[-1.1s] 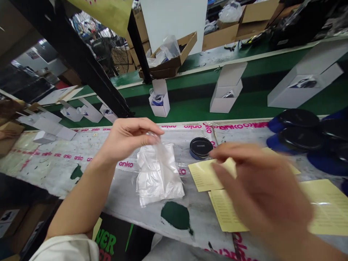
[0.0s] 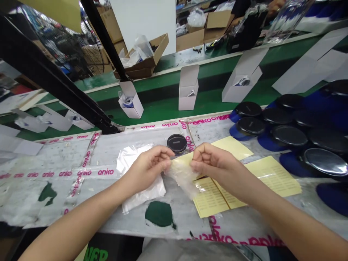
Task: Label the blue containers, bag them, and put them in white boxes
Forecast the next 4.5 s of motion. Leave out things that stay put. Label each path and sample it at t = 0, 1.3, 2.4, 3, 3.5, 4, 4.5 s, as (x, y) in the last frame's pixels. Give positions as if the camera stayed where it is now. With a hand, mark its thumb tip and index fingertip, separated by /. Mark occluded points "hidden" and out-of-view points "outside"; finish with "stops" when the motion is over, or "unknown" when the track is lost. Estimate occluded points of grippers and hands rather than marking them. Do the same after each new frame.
blue container with black lid: (177, 144) (175, 141) (169, 87) (166, 98) stops
clear plastic bag: (185, 176) (174, 139) (167, 88) (166, 96) stops
blue container with black lid: (248, 128) (248, 128) hidden hidden (238, 125) (188, 136) (188, 136)
clear plastic bag: hidden hidden hidden (133, 157) (130, 159) (121, 158) (158, 162)
left hand: (173, 161)/(174, 158) (172, 127)/(168, 132) (139, 137)/(138, 137) (133, 149)/(133, 150) (131, 146)/(133, 149) (127, 137)/(127, 139) (133, 140)/(129, 142)
right hand: (189, 161)/(197, 162) (174, 138)/(175, 122) (169, 89)/(171, 79) (178, 104)/(179, 94) (243, 130)/(221, 120) (154, 158)/(145, 150) (162, 148)/(156, 144)

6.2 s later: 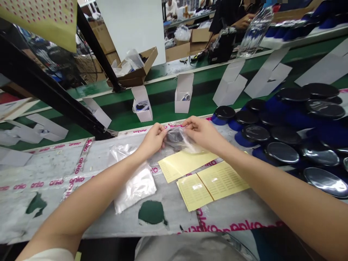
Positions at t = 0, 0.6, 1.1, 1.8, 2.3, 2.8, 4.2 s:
blue container with black lid: (175, 136) (172, 133) (169, 139) (166, 91) (167, 95) (152, 96) (152, 96)
clear plastic bag: (181, 139) (170, 131) (165, 140) (159, 89) (167, 93) (151, 95) (151, 95)
clear plastic bag: hidden hidden hidden hidden (121, 157) (116, 154) (181, 175)
left hand: (166, 131)/(165, 133) (175, 137)/(167, 121) (165, 134)/(168, 135) (122, 149)/(121, 143) (122, 144)/(118, 147) (115, 136)/(113, 139) (170, 149)/(166, 152)
right hand: (184, 130)/(182, 128) (178, 134)/(179, 120) (171, 135)/(169, 131) (169, 96)/(171, 83) (165, 105)/(166, 100) (185, 113)/(183, 97) (191, 152)/(197, 157)

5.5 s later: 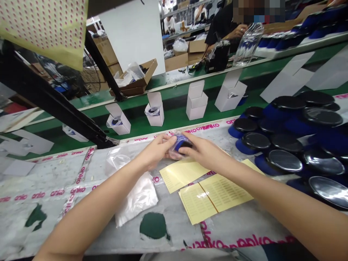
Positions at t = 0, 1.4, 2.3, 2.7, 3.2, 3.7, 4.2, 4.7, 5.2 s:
blue container with black lid: (181, 144) (181, 106) stops
clear plastic bag: (178, 145) (181, 105) stops
blue container with black lid: hidden hidden (175, 148) (175, 149) (175, 149) (173, 150) (171, 162) (169, 163) (170, 165)
yellow label sheet: (186, 173) (186, 173) (188, 171) (192, 161) (192, 162) (195, 160) stops
left hand: (177, 138)/(174, 139) (146, 155)/(144, 156) (174, 179)/(174, 169) (178, 171)/(174, 166) (183, 184)/(182, 176) (172, 166)/(165, 154) (176, 170)/(175, 152) (175, 171)/(176, 152) (177, 172)/(176, 155)
right hand: (179, 146)/(176, 135) (253, 112)/(252, 99) (172, 153)/(169, 137) (185, 182)/(183, 175) (192, 185)/(185, 186) (176, 156)/(172, 132) (179, 166)/(178, 170) (178, 166)/(178, 168) (179, 164)/(186, 163)

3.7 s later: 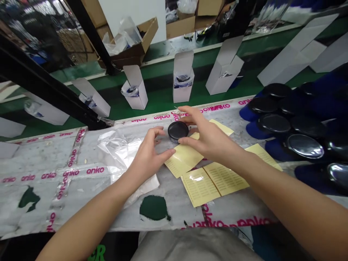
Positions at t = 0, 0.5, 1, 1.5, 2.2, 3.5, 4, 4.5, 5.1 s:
blue container with black lid: (178, 132) (176, 146) (175, 147) (177, 149) (173, 139) stops
clear plastic bag: hidden hidden hidden hidden (120, 151) (130, 143) (140, 160) (164, 165) (190, 182)
left hand: (175, 150)/(168, 136) (179, 154)/(180, 135) (178, 155)/(180, 135) (180, 156)/(181, 139) (110, 136)/(108, 137) (106, 120)/(106, 121) (141, 127)/(139, 128) (160, 145)/(157, 146) (173, 160)/(172, 158)
right hand: (180, 139)/(177, 111) (184, 150)/(183, 154) (183, 150)/(182, 152) (183, 148)/(192, 147) (156, 155)/(148, 149) (160, 154)/(152, 151) (166, 188)/(157, 186) (173, 141)/(161, 130) (181, 160)/(179, 155)

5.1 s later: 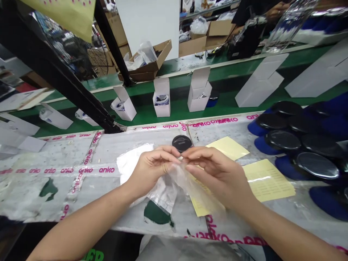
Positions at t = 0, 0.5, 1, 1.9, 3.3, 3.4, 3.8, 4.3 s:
blue container with black lid: (182, 144) (182, 144) (182, 144) (183, 133) (172, 90) (170, 94) (163, 102) (163, 102)
clear plastic bag: (195, 187) (191, 173) (184, 160) (185, 129) (170, 89) (168, 93) (162, 101) (162, 101)
blue container with black lid: (212, 100) (212, 100) (212, 100) (212, 100) hidden hidden (189, 100) (189, 118)
yellow label sheet: (220, 152) (220, 152) (220, 152) (220, 152) (220, 152) (220, 152) (220, 152) (203, 160)
left hand: (180, 164)/(179, 163) (175, 160)/(172, 158) (174, 145)/(173, 141) (175, 135)/(170, 132) (162, 144)/(164, 138) (161, 144)/(163, 138) (160, 148)/(162, 139) (180, 169)/(186, 156)
right hand: (187, 165)/(186, 160) (198, 169)/(201, 174) (194, 144)/(194, 142) (183, 136)/(181, 126) (172, 102)/(174, 96) (171, 108)/(173, 99) (186, 96)/(186, 89) (188, 125)/(188, 104)

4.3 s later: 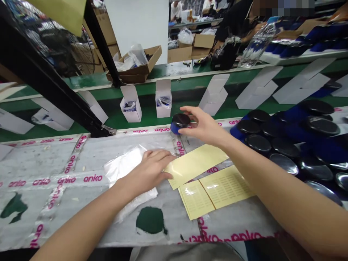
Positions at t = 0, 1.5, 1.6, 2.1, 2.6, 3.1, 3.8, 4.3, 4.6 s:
blue container with black lid: (181, 123) (181, 144) stops
yellow label sheet: (196, 165) (198, 154) (197, 155) (197, 155) (196, 155) (196, 157) (197, 157) stops
left hand: (172, 174)/(178, 160) (178, 177)/(179, 177) (177, 176)/(176, 174) (183, 177)/(179, 170) (181, 179)/(186, 166) (184, 184)/(179, 174) (182, 182)/(185, 181) (185, 182)/(184, 179) (185, 177)/(183, 179)
right hand: (179, 129)/(179, 109) (180, 170)/(178, 169) (181, 171)/(178, 170) (185, 175)/(180, 173) (186, 173)/(181, 172) (188, 181)/(181, 180) (189, 179)/(185, 180) (192, 186)/(182, 184) (191, 186)/(186, 187)

